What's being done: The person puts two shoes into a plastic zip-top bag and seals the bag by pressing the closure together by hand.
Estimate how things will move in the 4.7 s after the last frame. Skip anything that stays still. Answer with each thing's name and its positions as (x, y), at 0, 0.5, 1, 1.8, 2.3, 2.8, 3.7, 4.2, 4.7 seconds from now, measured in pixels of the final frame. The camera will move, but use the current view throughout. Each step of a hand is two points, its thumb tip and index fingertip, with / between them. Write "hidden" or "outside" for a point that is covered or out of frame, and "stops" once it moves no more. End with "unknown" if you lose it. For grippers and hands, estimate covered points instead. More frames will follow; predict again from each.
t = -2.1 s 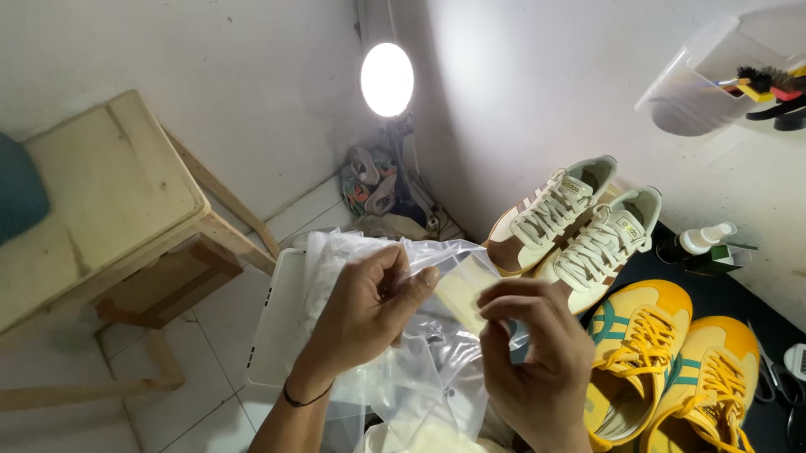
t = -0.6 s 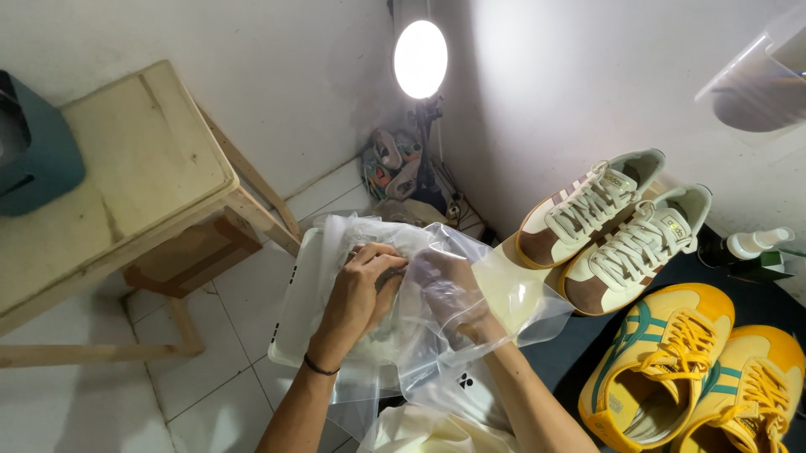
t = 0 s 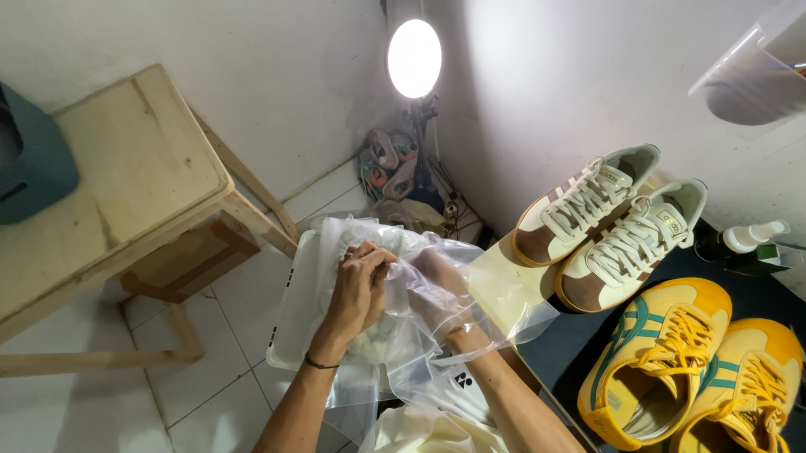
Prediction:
clear plastic bag of silica gel packets: (409, 296) (400, 293) (392, 299) (388, 283) (382, 277) (380, 280) (387, 282) (383, 284) (385, 303)
left hand: (395, 259)/(400, 262) (386, 268)/(395, 276) (491, 411)/(487, 415) (408, 302)/(403, 303) (408, 300)/(406, 300) (405, 295)/(407, 297) (397, 317)/(417, 304) (388, 330)/(408, 320) (345, 265)/(335, 269)
right hand: (391, 271)/(404, 275) (404, 265)/(410, 263) (410, 261)/(406, 279) (417, 279)/(410, 281) (410, 289)/(414, 287) (404, 283)/(422, 298) (392, 290)/(428, 305) (400, 302)/(406, 295) (414, 302)/(401, 280)

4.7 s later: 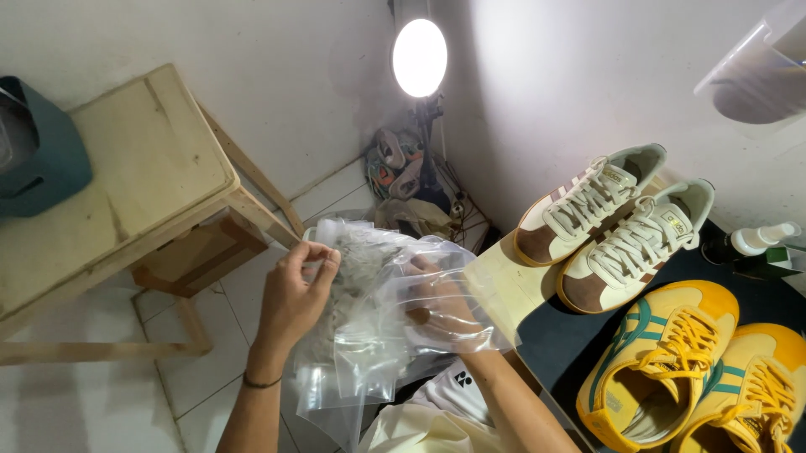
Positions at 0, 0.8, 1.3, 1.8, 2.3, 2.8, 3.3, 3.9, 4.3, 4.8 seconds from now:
small white silica gel packet: hidden hidden hidden (452, 323) (574, 386) (658, 425) (676, 436) outside stops
small white silica gel packet: hidden hidden hidden hidden hidden hidden (660, 420) (651, 400) (638, 399) (626, 377)
left hand: (339, 259)/(331, 264) (332, 258)/(324, 260) (331, 259)/(324, 261) (338, 268)/(332, 254) (563, 382)/(576, 380) (720, 421)/(730, 407) outside/(766, 442) (765, 432)/(747, 413) (745, 429)/(721, 419) (686, 392)/(698, 386)
right hand: (412, 298)/(399, 276) (396, 297)/(392, 291) (414, 290)/(410, 269) (456, 310)/(448, 305) (611, 383)/(594, 359) (778, 451)/(765, 412) outside outside outside/(778, 417) (758, 428)/(755, 405)

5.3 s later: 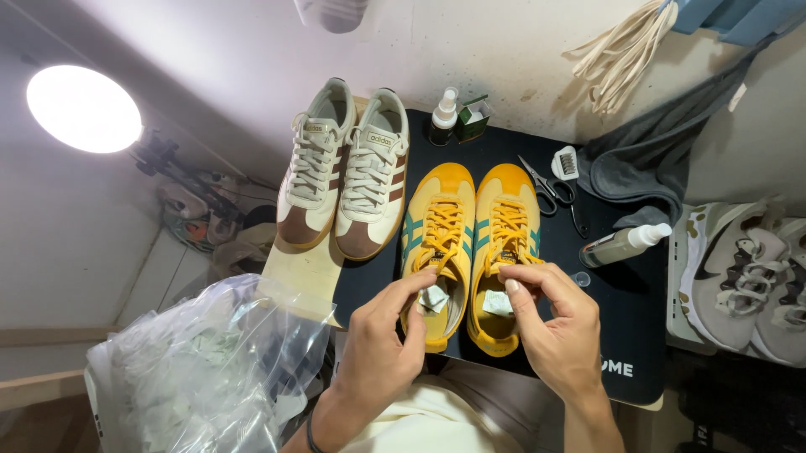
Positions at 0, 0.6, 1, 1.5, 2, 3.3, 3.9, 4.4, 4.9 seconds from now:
clear plastic bag of silica gel packets: (201, 375) (201, 375) (201, 375) (144, 402) (82, 414) outside (131, 393) (145, 394) (157, 358)
clear zip-top bag: hidden hidden hidden outside outside (122, 399) (194, 317) (188, 332) (230, 332)
left hand: (417, 309)/(434, 277) (411, 373)/(404, 342) (223, 395)/(193, 340) (214, 435)/(119, 371) outside outside (108, 373)/(135, 380) (102, 394)/(23, 392) (16, 429)/outside
right hand: (513, 283)/(500, 273) (465, 342)/(471, 339) (245, 377)/(245, 319) (139, 355)/(144, 324) (165, 314)/(153, 325) (185, 333)/(171, 353) (289, 286)/(279, 308) (269, 290)/(243, 297) (299, 288)/(263, 291)

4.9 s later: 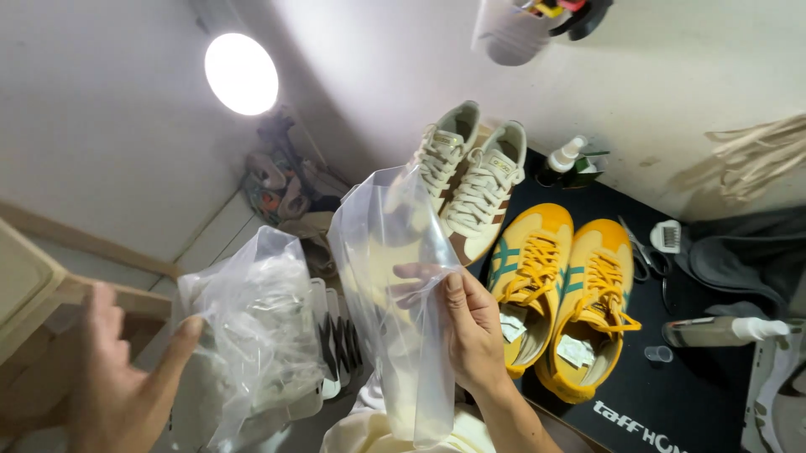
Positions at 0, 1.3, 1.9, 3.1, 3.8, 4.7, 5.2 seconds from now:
clear zip-top bag: (397, 296) (467, 219) (476, 219) (456, 204) (457, 213) (575, 193) (597, 194)
yellow sneaker with green stripes: (589, 308) (641, 311) (693, 344) (605, 345) stops
yellow sneaker with green stripes: (529, 283) (529, 283) (529, 283) (620, 306) (562, 282) (642, 287) (642, 287)
left hand: (195, 321)/(107, 285) (518, 378)/(533, 347) (540, 386)/(534, 348) (443, 277)/(434, 279) (450, 292)/(444, 295) (592, 278)/(584, 234) (482, 182)/(499, 176)
right hand: (451, 276)/(411, 269) (633, 385)/(655, 401) (727, 401)/(758, 436) (671, 338)/(660, 344) (524, 338)/(539, 343) (673, 246)/(646, 252) (751, 234)/(742, 256)

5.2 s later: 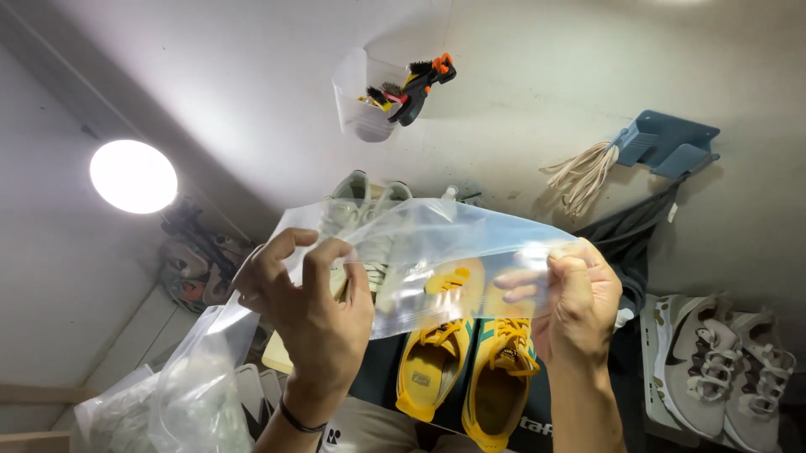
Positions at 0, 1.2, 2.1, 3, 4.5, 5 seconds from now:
clear zip-top bag: (409, 258) (420, 284) (413, 285) (398, 295) (407, 266) (423, 266)
left hand: (340, 257)/(341, 254) (516, 358)/(491, 310) (484, 296)/(470, 304) (479, 278)/(462, 300) (467, 194)/(480, 176) (503, 243)/(476, 187)
right hand: (552, 255)/(547, 274) (531, 281)/(538, 281) (514, 291)/(515, 308) (493, 280)/(494, 313) (483, 341)/(485, 303) (503, 281)/(506, 280)

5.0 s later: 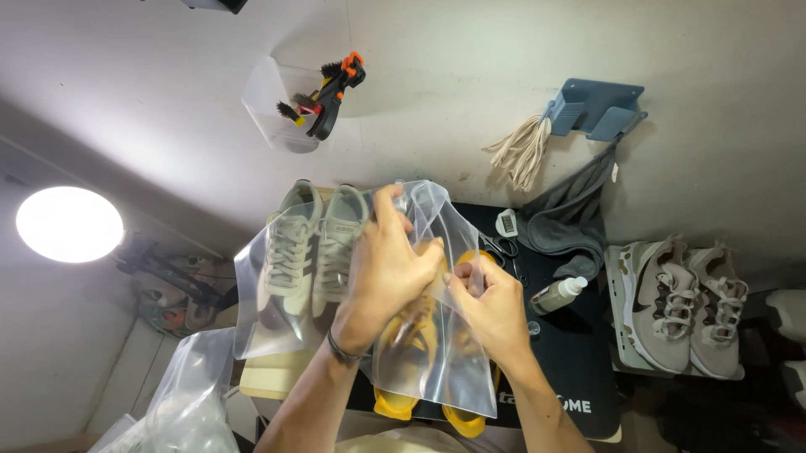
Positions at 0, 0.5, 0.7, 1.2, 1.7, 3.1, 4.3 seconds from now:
clear zip-top bag: (365, 283) (371, 271) (367, 269) (379, 284) (380, 285) (371, 310) (441, 329)
yellow sneaker with green stripes: (472, 346) (472, 346) (472, 346) (472, 346) (472, 346) (567, 393) (430, 292)
left hand: (437, 249)/(403, 195) (389, 262)/(391, 265) (379, 268)/(380, 270) (418, 289)/(415, 301) (395, 287)/(387, 292) (404, 279)/(410, 268) (490, 395)/(495, 350)
right hand: (450, 280)/(453, 279) (460, 269)/(465, 267) (458, 273)/(498, 253) (399, 387)/(397, 327) (401, 354)/(381, 280) outside outside

